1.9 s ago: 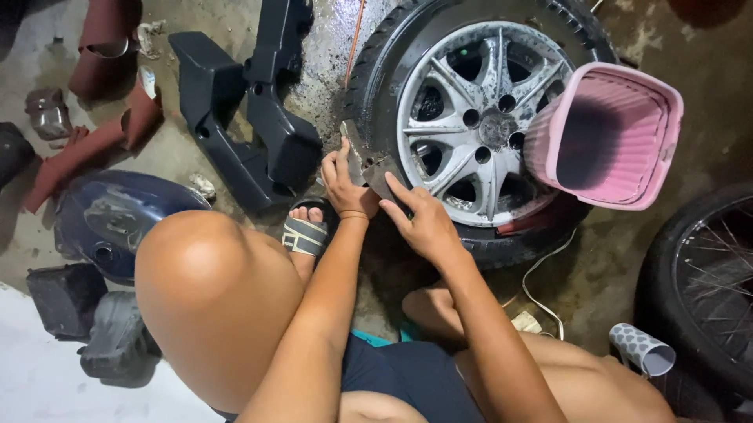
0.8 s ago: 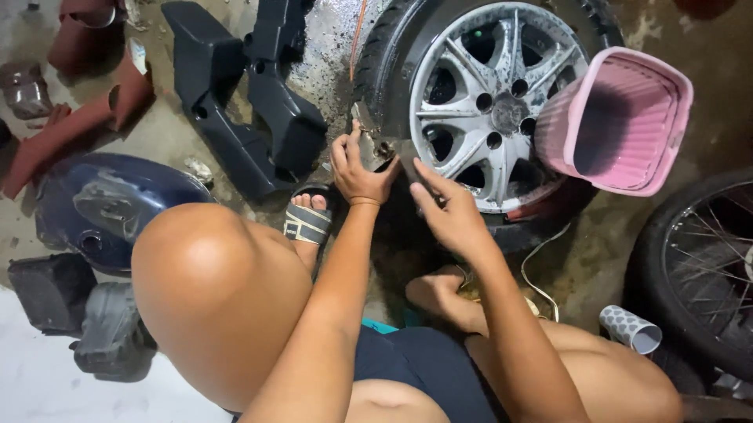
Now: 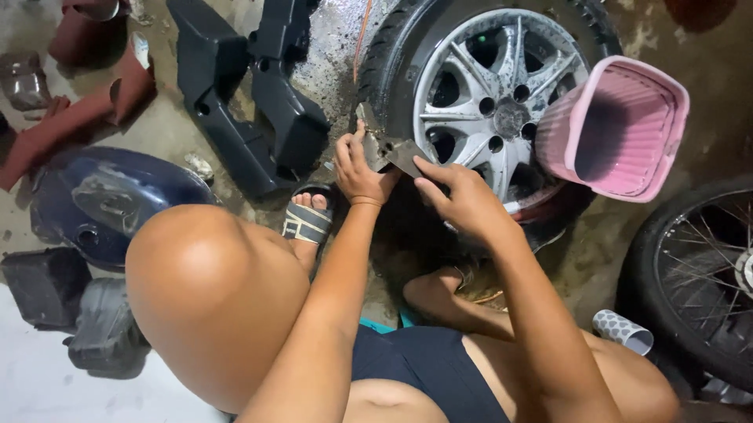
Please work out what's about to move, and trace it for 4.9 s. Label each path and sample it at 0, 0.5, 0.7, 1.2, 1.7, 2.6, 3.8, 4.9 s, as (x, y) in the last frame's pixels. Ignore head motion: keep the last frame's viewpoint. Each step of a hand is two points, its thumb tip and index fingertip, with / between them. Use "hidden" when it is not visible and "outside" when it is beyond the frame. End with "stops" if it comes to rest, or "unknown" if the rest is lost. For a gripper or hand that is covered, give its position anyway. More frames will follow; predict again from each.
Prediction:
green-handled putty knife: (412, 162) (409, 171) (407, 174) (416, 162) (415, 160) (424, 154) (425, 145) (431, 80)
left hand: (403, 157)/(362, 122) (397, 151)/(362, 120) (383, 148)/(362, 118) (403, 151)/(361, 118) (397, 156)/(361, 120) (411, 153)/(364, 122) stops
right hand: (421, 181)/(414, 160) (410, 196)/(412, 170) (404, 195)/(411, 170) (417, 183)/(419, 158) (416, 180)/(416, 156) (432, 180)/(426, 154) (428, 163)/(421, 135) (440, 98)/(435, 69)

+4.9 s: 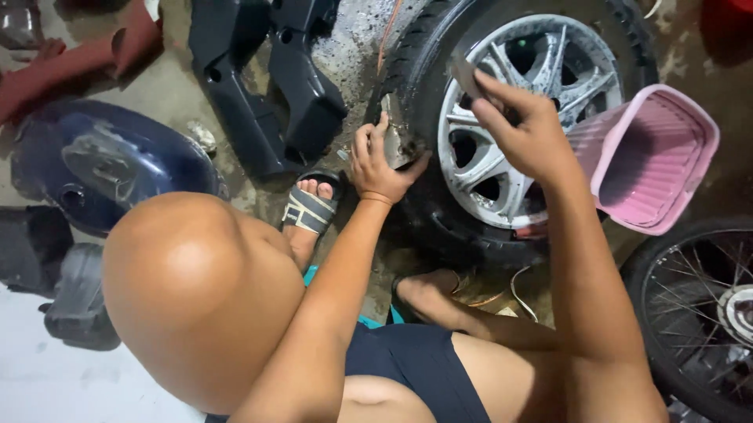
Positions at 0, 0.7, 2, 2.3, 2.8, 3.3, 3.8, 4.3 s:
green-handled putty knife: (471, 85) (492, 234) (438, 257) (437, 253) (436, 247) (434, 242) (433, 235) (432, 242)
dirty metal bracket: (398, 137) (393, 141) (387, 199) stops
left hand: (426, 153)/(384, 115) (423, 163)/(380, 120) (405, 219)/(381, 190) (413, 220)/(385, 187) (410, 222)/(377, 181) (411, 220)/(378, 179) (413, 220)/(380, 176) (420, 222)/(384, 188)
right hand: (478, 105)/(476, 72) (484, 248)/(491, 219) (436, 271)/(440, 242) (434, 262)/(440, 235) (437, 259)/(438, 233) (431, 259)/(433, 232) (433, 249)/(434, 228) (434, 253)/(434, 229)

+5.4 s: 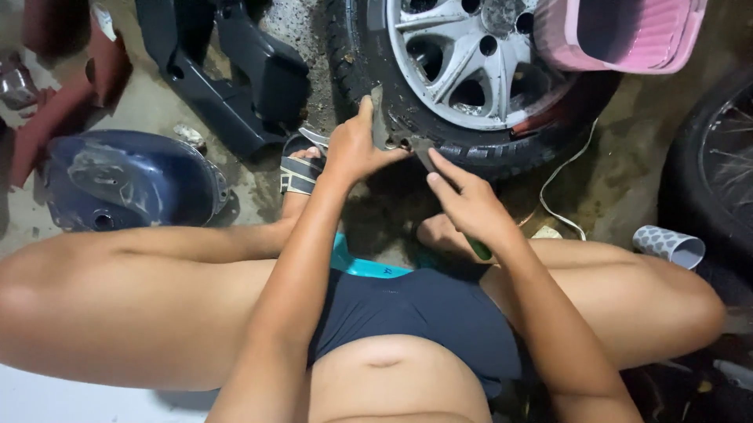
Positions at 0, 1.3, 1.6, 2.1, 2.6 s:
green-handled putty knife: (429, 165) (421, 163) (423, 161) (422, 165) (459, 162)
right hand: (431, 181)/(426, 153) (425, 175)/(419, 154) (425, 170)/(420, 154) (425, 174)/(416, 156) (455, 157)/(446, 147)

